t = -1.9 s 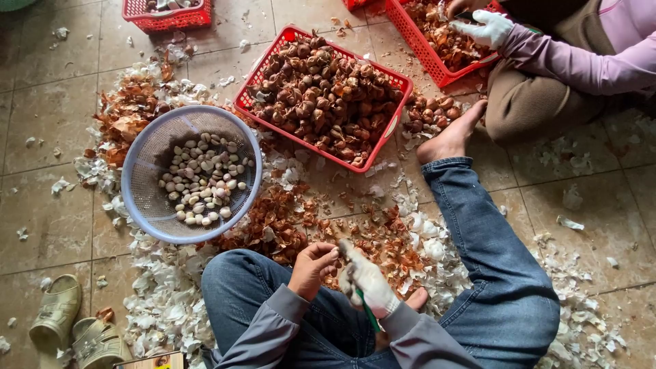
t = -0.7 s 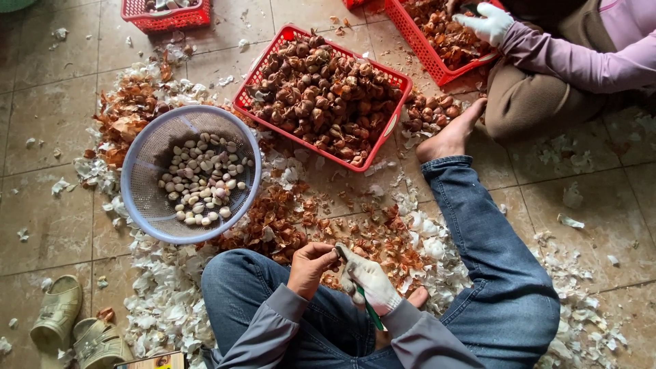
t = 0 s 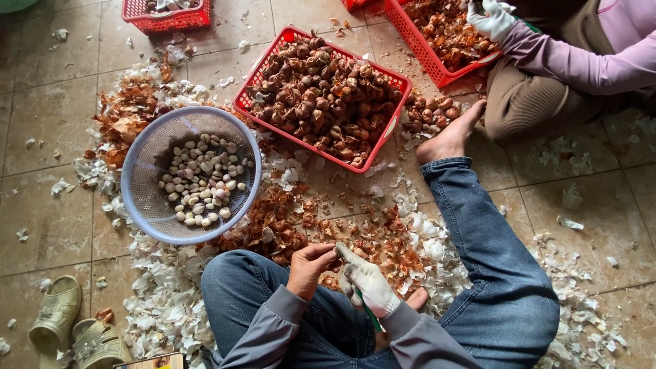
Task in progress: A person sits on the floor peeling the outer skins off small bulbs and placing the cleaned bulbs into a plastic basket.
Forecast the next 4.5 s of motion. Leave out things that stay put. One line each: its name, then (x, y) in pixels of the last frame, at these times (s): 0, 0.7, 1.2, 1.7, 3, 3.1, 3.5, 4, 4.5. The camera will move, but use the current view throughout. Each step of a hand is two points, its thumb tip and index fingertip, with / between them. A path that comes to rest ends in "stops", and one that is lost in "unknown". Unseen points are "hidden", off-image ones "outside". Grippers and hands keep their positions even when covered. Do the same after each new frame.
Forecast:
green-handled knife: (364, 301) (364, 300) (365, 300) (365, 299) (399, 271) (398, 272) (397, 271) (372, 297) (362, 308)
left hand: (333, 255)/(335, 246) (330, 255)/(331, 246) (331, 258)/(329, 247) (331, 257)/(331, 244) (298, 245)/(296, 239) (293, 232)/(286, 233) (356, 258)/(358, 255) (330, 245)/(328, 236) (324, 240)/(336, 247)
right hand: (349, 264)/(339, 244) (351, 265)/(338, 246) (352, 263)/(340, 245) (353, 261)/(339, 245) (411, 237)/(405, 240) (410, 237)/(406, 241) (411, 239)/(405, 235) (367, 259)/(359, 237) (345, 273)/(347, 241)

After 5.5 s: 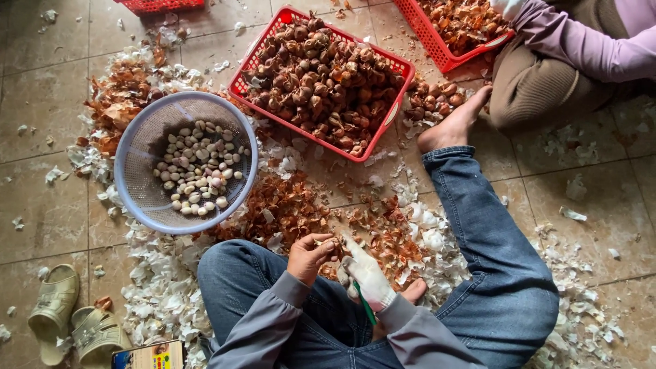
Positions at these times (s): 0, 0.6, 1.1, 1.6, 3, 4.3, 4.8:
right hand: (346, 258)/(341, 235) (355, 251)/(343, 241) (362, 247)/(353, 234) (356, 253)/(350, 231) (350, 256)/(339, 237) (349, 262)/(342, 237) (355, 251)/(345, 234)

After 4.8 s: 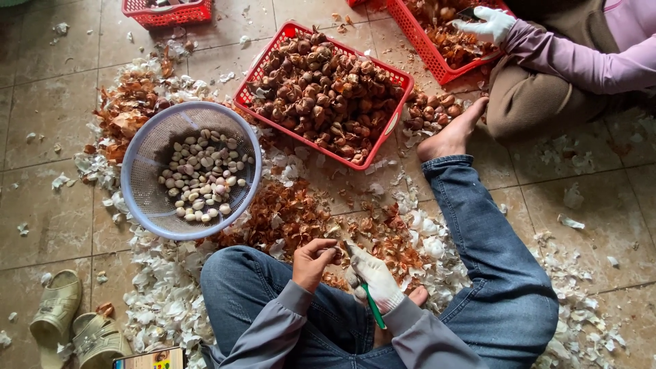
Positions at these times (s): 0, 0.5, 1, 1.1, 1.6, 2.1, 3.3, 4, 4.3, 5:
green-handled knife: (368, 293) (365, 300) (366, 294) (370, 290) (369, 293) (399, 287) (400, 252) (403, 248) (399, 249) (399, 260)
left hand: (333, 251)/(335, 241) (336, 254)/(334, 248) (345, 262)/(343, 260) (338, 252)/(338, 245) (332, 251)/(334, 244) (235, 202)/(205, 193) (354, 152)/(374, 120) (360, 157)/(368, 136) (359, 153)/(365, 139) (357, 157)/(357, 145)
right hand: (357, 258)/(347, 242) (349, 267)/(346, 239) (356, 257)/(346, 244) (364, 255)/(357, 240) (362, 257)/(356, 238) (408, 248)/(406, 241) (480, 86)/(462, 110) (480, 78)/(461, 106) (479, 81)/(459, 109) (483, 88)/(460, 112)

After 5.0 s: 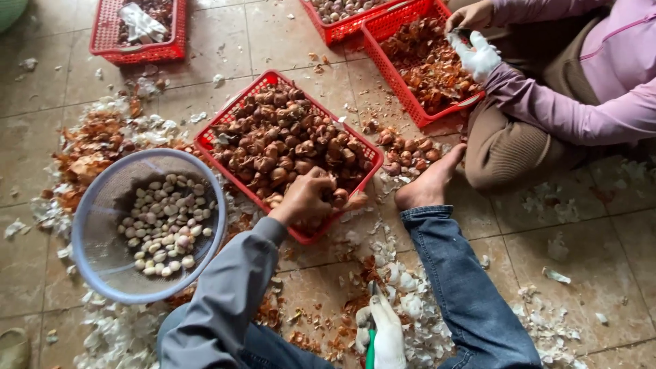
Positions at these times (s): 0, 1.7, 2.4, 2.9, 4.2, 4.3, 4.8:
green-handled knife: (372, 332) (389, 341) (379, 347) (375, 354) (365, 357) (361, 352) (352, 341)
red basket of unpeeled bulbs: (289, 154) (283, 175) stops
small bulb: hidden hidden hidden hidden (330, 291) (326, 294) (315, 298)
handful of unpeeled brown bulbs: (333, 195) (315, 341) stops
pile of dry brown skins: hidden (126, 291) (127, 295) (139, 289) (131, 322) stops
left hand: (332, 207)/(332, 193) (181, 275)/(196, 256) (196, 272)/(198, 273) (234, 284)/(232, 286) (335, 302)/(331, 285) (330, 303)/(328, 288) (316, 303)/(317, 287)
right hand: (463, 147)/(441, 164) (467, 167)/(443, 168) (469, 176)/(453, 178) (466, 176)/(441, 164) (476, 152)/(447, 155) stops

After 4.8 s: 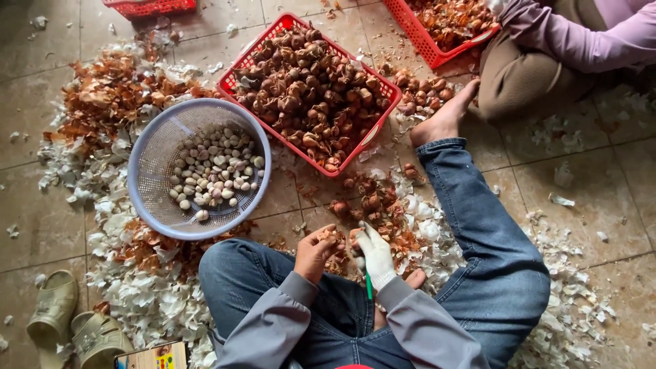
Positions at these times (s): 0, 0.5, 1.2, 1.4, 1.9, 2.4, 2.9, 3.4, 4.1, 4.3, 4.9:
green-handled knife: (368, 274) (364, 273) (369, 290) (366, 295) (366, 299) (367, 293) (369, 295) (366, 294) (366, 294) (364, 295) (371, 287)
small bulb: (331, 237) (341, 248) stops
left hand: (333, 241)/(332, 228) (349, 259)/(345, 247) (341, 248)/(334, 242) (340, 249)/(334, 239) (342, 250)/(335, 242) (338, 251)/(330, 233) (344, 249)/(338, 238) (344, 256)/(339, 248) (340, 250)/(337, 240) stops

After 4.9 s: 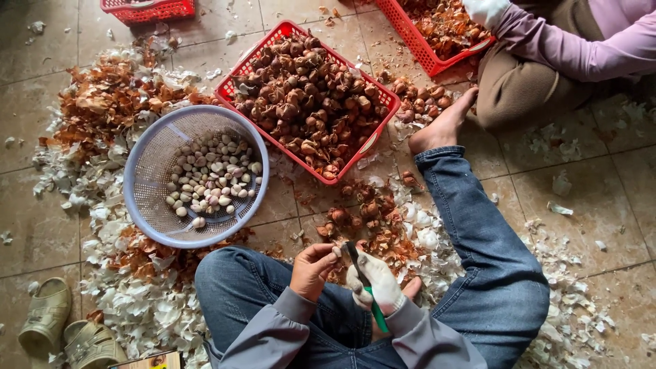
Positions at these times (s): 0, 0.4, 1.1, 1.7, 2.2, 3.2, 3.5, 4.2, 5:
small bulb: (337, 251) (337, 251) (336, 250) (337, 252) (323, 244) hidden hidden hidden hidden
left hand: (336, 255)/(334, 244) (337, 256)/(334, 243) (333, 255)/(332, 243) (334, 256)/(333, 244) (318, 246)/(315, 232) (346, 265)/(344, 248) (338, 249)/(336, 236) (342, 252)/(336, 235) (344, 252)/(336, 238)

